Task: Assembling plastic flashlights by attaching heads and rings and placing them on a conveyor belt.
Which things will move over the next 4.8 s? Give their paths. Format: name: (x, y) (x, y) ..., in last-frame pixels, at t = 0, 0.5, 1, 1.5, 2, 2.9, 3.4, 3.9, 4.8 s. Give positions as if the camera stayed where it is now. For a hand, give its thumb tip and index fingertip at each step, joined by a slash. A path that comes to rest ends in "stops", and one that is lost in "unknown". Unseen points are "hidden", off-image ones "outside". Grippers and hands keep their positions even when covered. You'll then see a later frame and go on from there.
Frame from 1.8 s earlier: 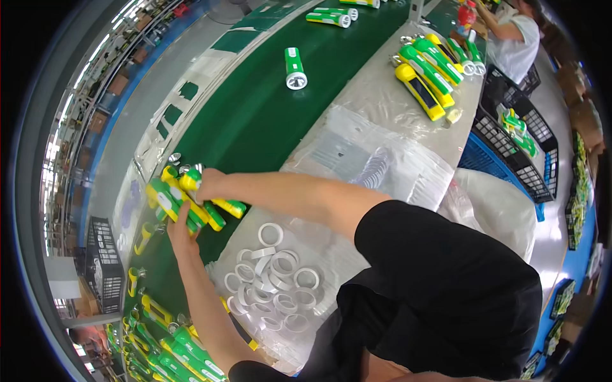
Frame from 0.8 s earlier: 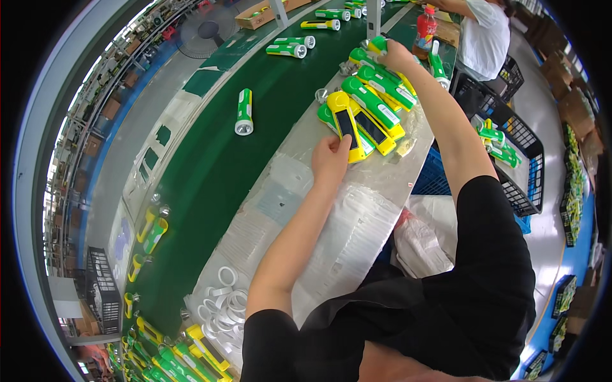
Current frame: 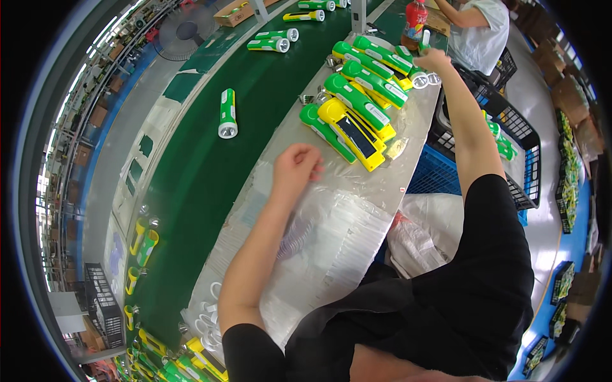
green and yellow flashlight: (428, 59) (406, 54) (385, 66) (213, 166) (241, 168) (257, 132) (269, 124) (247, 180) (261, 343)
green and yellow flashlight: (411, 69) (392, 64) (328, 104) (196, 210) (250, 184) (264, 139) (276, 130) (266, 190) (266, 190)
pair of green and yellow flashlights: (144, 243) (144, 243) (144, 238) (150, 230) (132, 267) outside outside outside outside
left hand: (317, 150)/(318, 151) (202, 183)/(197, 183) (152, 256)/(132, 237) (160, 232)/(147, 220) (149, 263)/(125, 265) outside outside outside (281, 326)/(258, 317)
right hand: (415, 61)/(425, 54) (400, 66)/(412, 66) (418, 88)/(412, 74) (297, 144)/(295, 129) (298, 133)/(306, 124) (302, 103)/(311, 100) (313, 98)/(317, 94) (295, 131)/(305, 116) (287, 317)/(253, 275)

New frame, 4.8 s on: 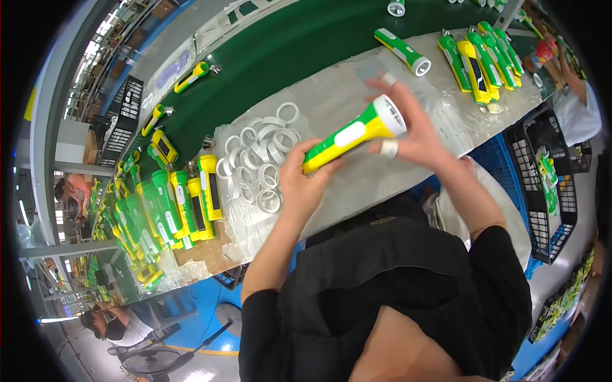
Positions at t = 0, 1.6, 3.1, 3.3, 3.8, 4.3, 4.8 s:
green and yellow flashlight: (354, 134) (373, 155) (428, 223) (420, 212) (441, 227) (397, 207) (371, 191)
white plastic ring: (390, 115) hidden (324, 123) stops
left hand: (342, 166)/(326, 143) (328, 123)/(350, 140) (327, 132)/(326, 120) (334, 135)/(334, 124) (403, 181)/(399, 162) (363, 184)/(380, 187) (361, 190)/(365, 164)
right hand: (372, 146)/(378, 83) (383, 174)/(380, 140) (431, 223)/(433, 205) (420, 224)/(424, 208) (440, 251)/(439, 221) (400, 227)/(397, 188) (356, 214)/(354, 169)

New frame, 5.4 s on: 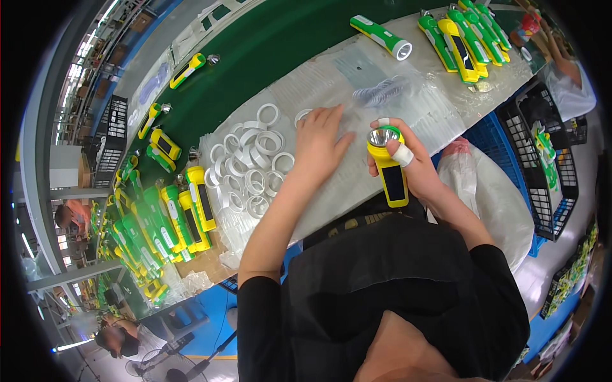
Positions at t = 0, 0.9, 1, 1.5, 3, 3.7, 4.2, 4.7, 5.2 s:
green and yellow flashlight: (389, 164) (374, 181) (371, 180) (373, 182) (349, 128) (340, 115) (342, 117) (346, 122) (347, 128)
white plastic ring: (305, 118) (305, 118) (305, 118) (305, 118) (305, 118) (289, 93) (320, 93) (345, 92) (351, 97)
left hand: (348, 131)/(343, 106) (355, 163)/(366, 136) (346, 162)/(360, 135) (347, 164)/(360, 136) (316, 114)/(309, 89) (302, 105)/(288, 94) (342, 121)/(323, 101) (350, 128)/(339, 103) (364, 121)/(343, 101)
right hand: (386, 140)/(373, 127) (365, 161)/(346, 147) (361, 163)/(342, 150) (353, 162)/(341, 157) (345, 130)/(330, 98) (330, 109)/(324, 85) (330, 108)/(323, 80) (356, 110)/(349, 75) (370, 112)/(356, 90)

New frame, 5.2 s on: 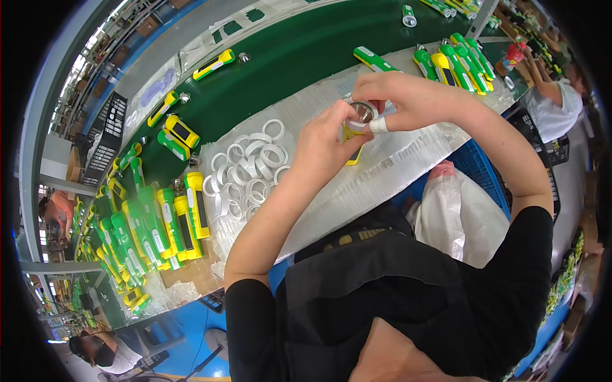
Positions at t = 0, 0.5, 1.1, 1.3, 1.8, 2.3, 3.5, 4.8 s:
green and yellow flashlight: (355, 141) (350, 144) (350, 147) (350, 150) (342, 144) (336, 188) (367, 78) (325, 15)
white plastic ring: (361, 114) (358, 110) (360, 109) (359, 112) (347, 109) (326, 154) (354, 66) (311, 21)
left hand: (368, 137)/(353, 118) (368, 132)/(352, 114) (371, 131)/(352, 112) (369, 130)/(352, 113) (361, 134)/(341, 120) (349, 152)/(335, 119) (378, 76)/(370, 59) (334, 28)/(317, 13)
right hand: (376, 128)/(365, 109) (365, 123)/(370, 105) (367, 116)/(377, 89) (364, 130)/(368, 93) (353, 131)/(357, 94) (337, 213)/(326, 196) (357, 127)/(346, 107) (384, 88)/(393, 72)

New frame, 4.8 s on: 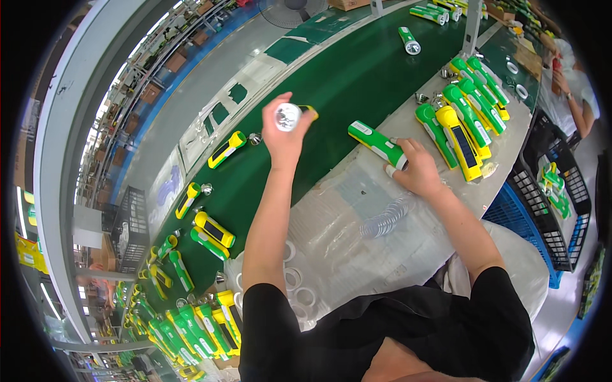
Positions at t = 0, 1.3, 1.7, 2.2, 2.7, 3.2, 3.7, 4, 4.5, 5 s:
green and yellow flashlight: (296, 116) (304, 225) (324, 211) (313, 239) (297, 137) (309, 156) stops
green and yellow flashlight: (378, 144) (363, 180) (363, 180) (363, 180) (376, 148) (363, 227) (339, 294) (329, 328) (340, 303) (365, 281)
white plastic ring: (287, 117) hidden (302, 253) (282, 274) (308, 155) (320, 172) stops
white plastic ring: (402, 164) (402, 164) (402, 164) (402, 164) (403, 159) (374, 186) (331, 264) (317, 324) (323, 298) (335, 285)
left hand: (316, 116)/(291, 103) (350, 282)/(363, 274) (346, 285)/(321, 262) (321, 261)/(274, 236) (316, 164)/(300, 141) (375, 244)/(357, 206) (349, 302)/(338, 276) (334, 350)/(304, 282) (338, 299)/(320, 272) (331, 259)/(344, 263)
right hand: (391, 167)/(398, 142) (296, 222)/(294, 203) (322, 166)/(320, 166) (354, 189)/(329, 206) (393, 169)/(403, 137) (367, 224)/(380, 172) (343, 313)/(337, 258) (343, 327)/(335, 297) (351, 302)/(358, 281) (394, 279)/(380, 262)

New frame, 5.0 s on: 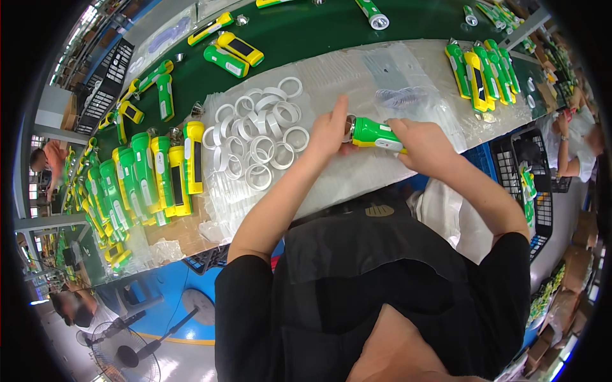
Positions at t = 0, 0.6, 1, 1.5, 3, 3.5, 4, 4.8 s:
green and yellow flashlight: (377, 136) (413, 135) (437, 206) (400, 203) (387, 175) (407, 159) (425, 151) (399, 169)
left hand: (349, 103)/(352, 122) (355, 98)/(353, 117) (364, 127)/(361, 114) (362, 134)/(360, 124) (358, 140)/(370, 130) (402, 132)/(410, 116) (382, 108)/(381, 84) (382, 149)/(399, 134)
right hand: (399, 151)/(393, 126) (414, 157)/(414, 126) (438, 222)/(445, 195) (418, 203)/(427, 191) (374, 181)/(373, 148) (390, 146)/(386, 124) (424, 132)/(406, 119) (384, 147)/(368, 139)

